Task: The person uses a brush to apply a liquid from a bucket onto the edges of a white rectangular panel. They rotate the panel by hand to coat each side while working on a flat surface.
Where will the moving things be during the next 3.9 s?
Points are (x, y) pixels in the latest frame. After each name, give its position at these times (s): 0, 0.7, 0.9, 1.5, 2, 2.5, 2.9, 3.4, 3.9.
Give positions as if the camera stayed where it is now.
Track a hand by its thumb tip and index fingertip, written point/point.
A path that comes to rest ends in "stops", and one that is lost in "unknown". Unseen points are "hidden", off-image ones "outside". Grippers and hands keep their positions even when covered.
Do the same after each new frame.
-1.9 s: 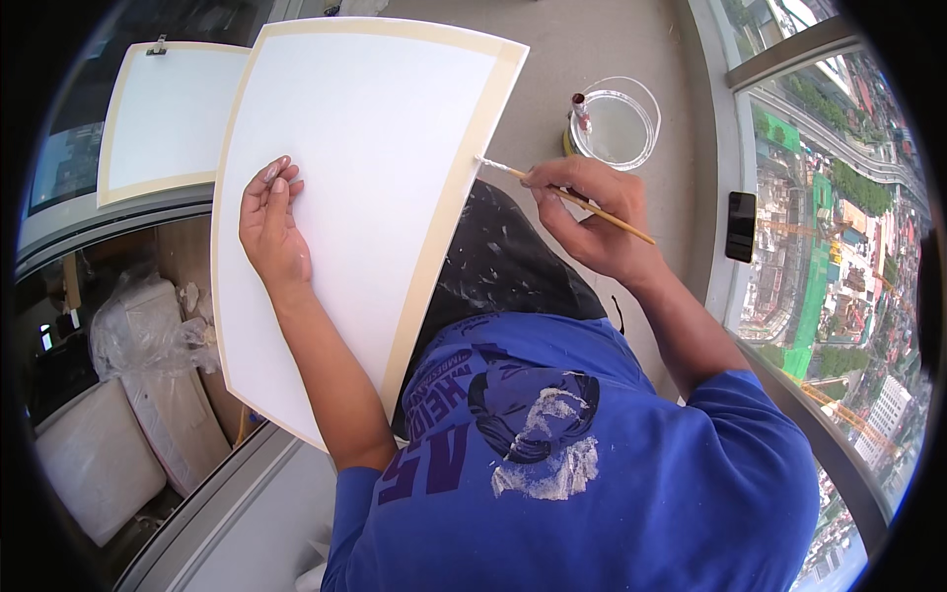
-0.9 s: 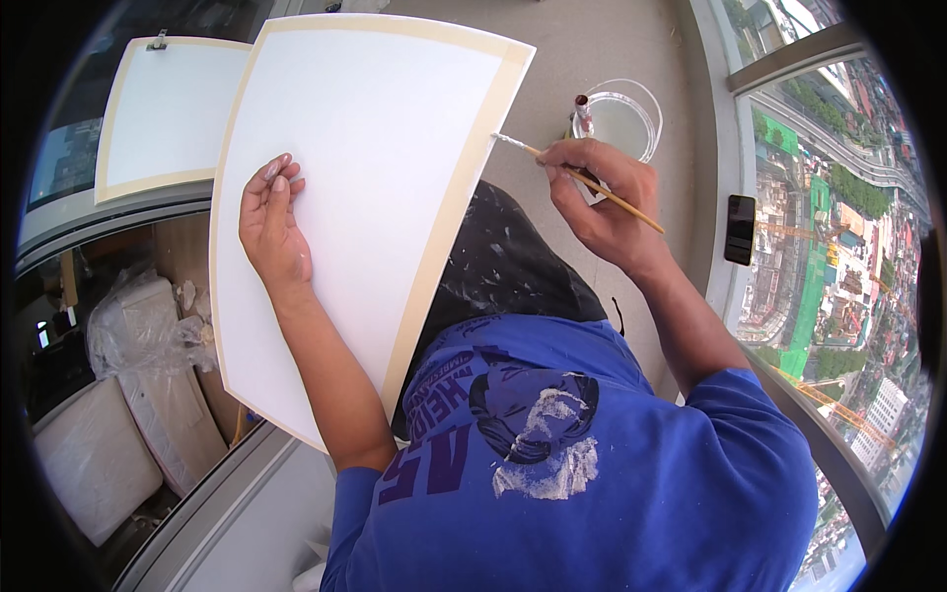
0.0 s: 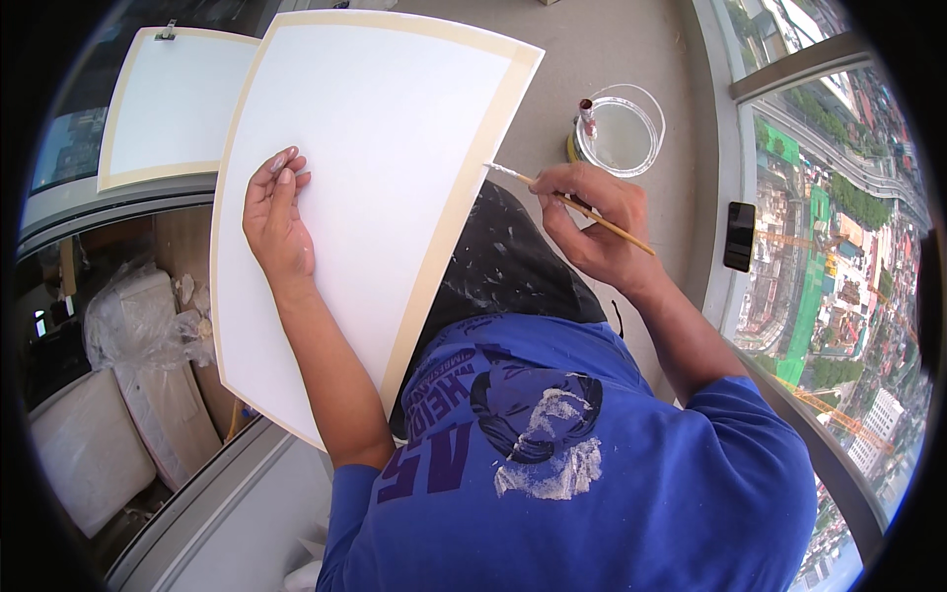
large white panel with tape border: (355, 210) (356, 211) (356, 211) (356, 212) (354, 217) (351, 221) (342, 230) (350, 214) (363, 194)
thin wooden paintbrush: (571, 201) (581, 180) (601, 160) (534, 205) (523, 245) (519, 266) (610, 147) (634, 142) (619, 145)
right hand: (549, 204)/(543, 191) (557, 179)/(554, 168) (586, 159)/(571, 133) (523, 214)/(508, 140) (512, 251)/(495, 173) (507, 270)/(482, 203) (631, 145)/(599, 126) (626, 132)/(624, 129) (600, 136)/(612, 142)

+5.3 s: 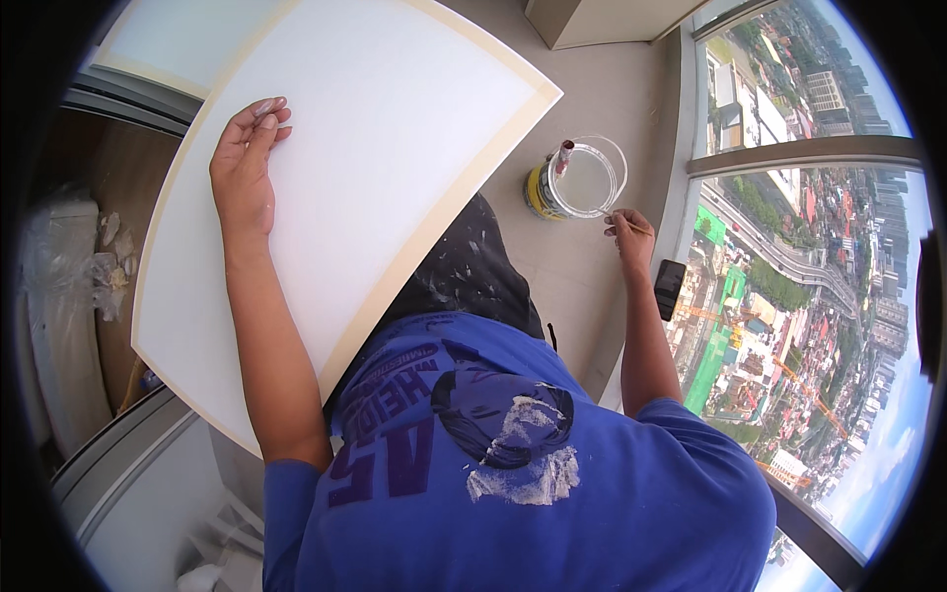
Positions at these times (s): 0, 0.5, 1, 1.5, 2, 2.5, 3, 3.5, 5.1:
large white panel with tape border: (329, 181) (312, 202) (315, 200) (316, 203) (318, 205) (320, 205) (320, 204) (319, 204) hidden
thin wooden paintbrush: (618, 219) (628, 230) (607, 203) (539, 263) (530, 273) (530, 267) (534, 259) (521, 279) (528, 262)
left hand: (269, 116)/(273, 99) (284, 108)/(288, 91) stops
right hand: (616, 214)/(611, 214) (624, 217)/(621, 219) (607, 198)/(602, 195) (518, 261)/(517, 249) (509, 266)/(505, 255) (511, 261)/(507, 250) (515, 256)/(511, 243) (502, 270)/(496, 261) (510, 258)/(506, 245)

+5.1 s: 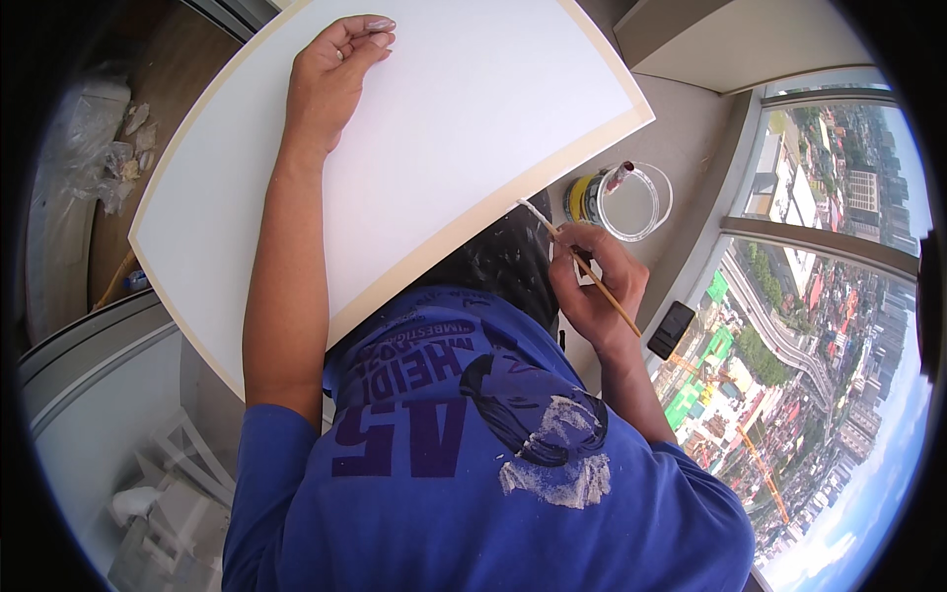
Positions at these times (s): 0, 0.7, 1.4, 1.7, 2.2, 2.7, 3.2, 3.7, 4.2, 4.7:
thin wooden paintbrush: (580, 262) (580, 267) (584, 265) (596, 252) (592, 258) (602, 255) (588, 262) (580, 269) (602, 253) (592, 258)
right hand: (562, 253)/(565, 239) (560, 256)/(561, 244) (564, 252)/(567, 239) (575, 239)/(580, 225) (575, 245)/(575, 232) (584, 241)/(584, 229) (570, 253)/(568, 239) (561, 259)/(559, 245) (585, 240)/(586, 228) (571, 249)/(573, 235)

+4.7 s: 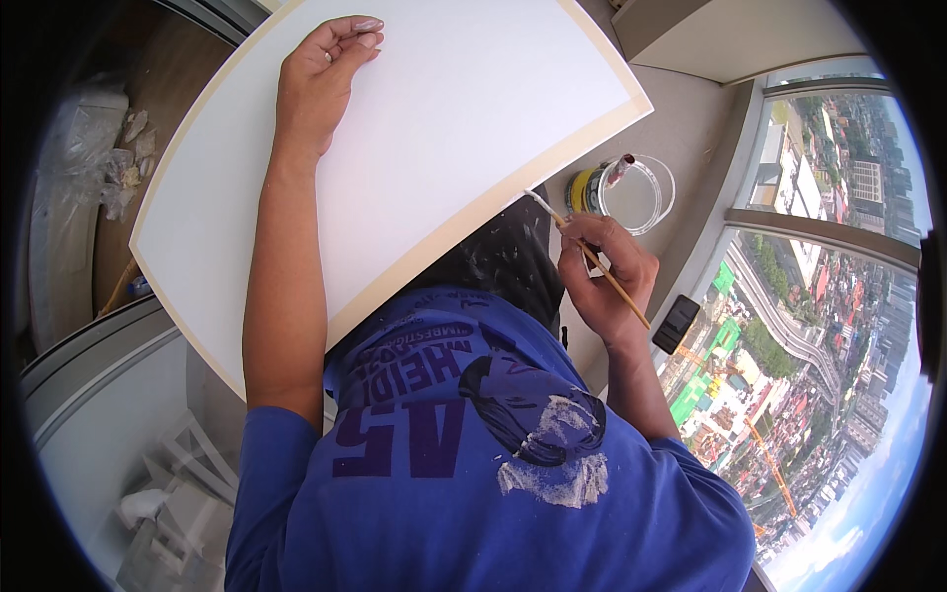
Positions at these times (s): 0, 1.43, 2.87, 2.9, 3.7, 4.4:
thin wooden paintbrush: (590, 255) (589, 256) (573, 269) (573, 269) (608, 243) (554, 274)
right hand: (569, 246)/(570, 231) (570, 246)/(568, 231) (552, 258)/(551, 245) (552, 258)/(552, 246) (587, 230)/(589, 216) (533, 265)/(534, 252)

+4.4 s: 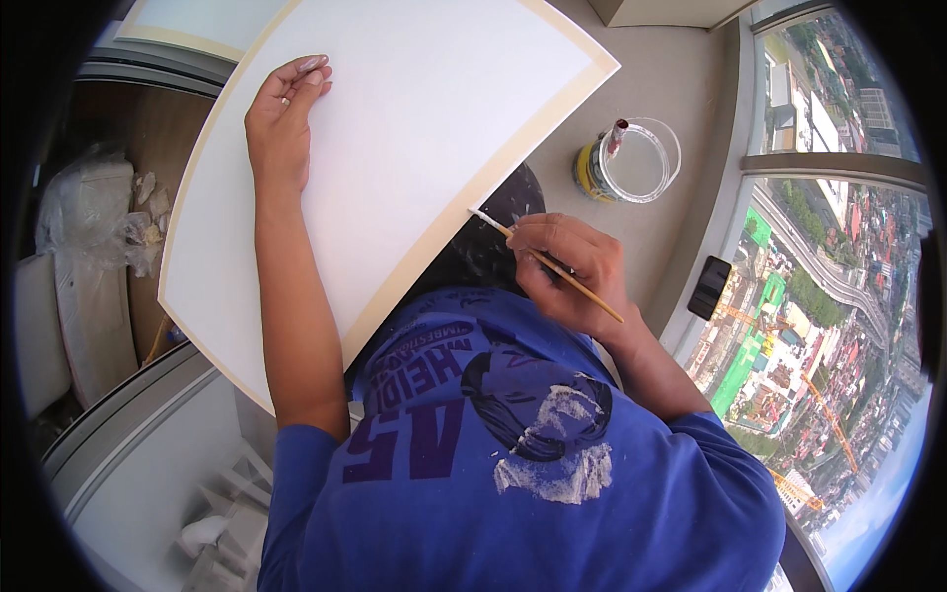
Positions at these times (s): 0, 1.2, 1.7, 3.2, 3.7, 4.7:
large white panel with tape border: (367, 155) (374, 150) (374, 145) (375, 158) (388, 148) (404, 128)
thin wooden paintbrush: (546, 260) (550, 268) (675, 156) hidden (650, 110) (630, 168)
left hand: (314, 74)/(318, 59) (316, 73)/(316, 58) (246, 93)/(245, 84) (218, 316)/(194, 328) (213, 292)/(165, 304) (350, 159)/(338, 113)
right hand: (525, 255)/(520, 242) (526, 262)/(523, 248) (666, 132)/(664, 118) (582, 96)/(576, 91) (589, 66)/(586, 61) (623, 155)/(624, 163)

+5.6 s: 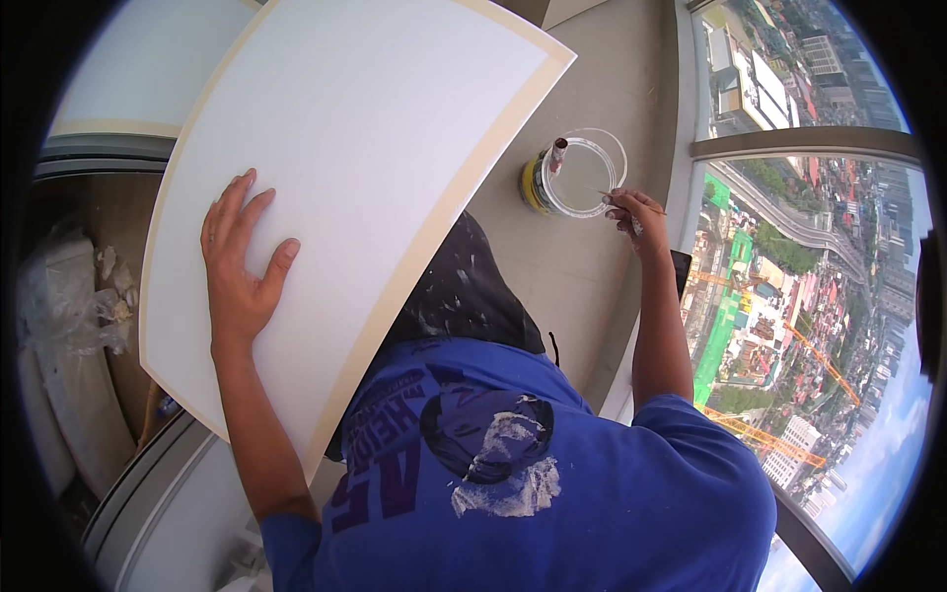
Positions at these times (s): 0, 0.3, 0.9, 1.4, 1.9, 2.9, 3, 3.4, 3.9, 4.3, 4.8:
large white panel with tape border: (333, 200) (334, 199) (337, 197) (335, 196) (334, 200) (309, 224) (307, 221) (309, 231) (310, 234) (310, 236) hidden
thin wooden paintbrush: (633, 203) (607, 189) (572, 181) (582, 169) (606, 222) (630, 222) (630, 223) (619, 211) (535, 287) (526, 289) (532, 281)
right hand: (618, 195)/(614, 192) (598, 187)/(592, 183) (554, 165)/(560, 172) (571, 169)/(572, 170) (596, 217)/(594, 215) (627, 212)/(621, 213) (623, 212)/(616, 213) (612, 198)/(605, 192) (513, 284)/(512, 272) (506, 286)/(503, 275) (509, 277)/(509, 267)

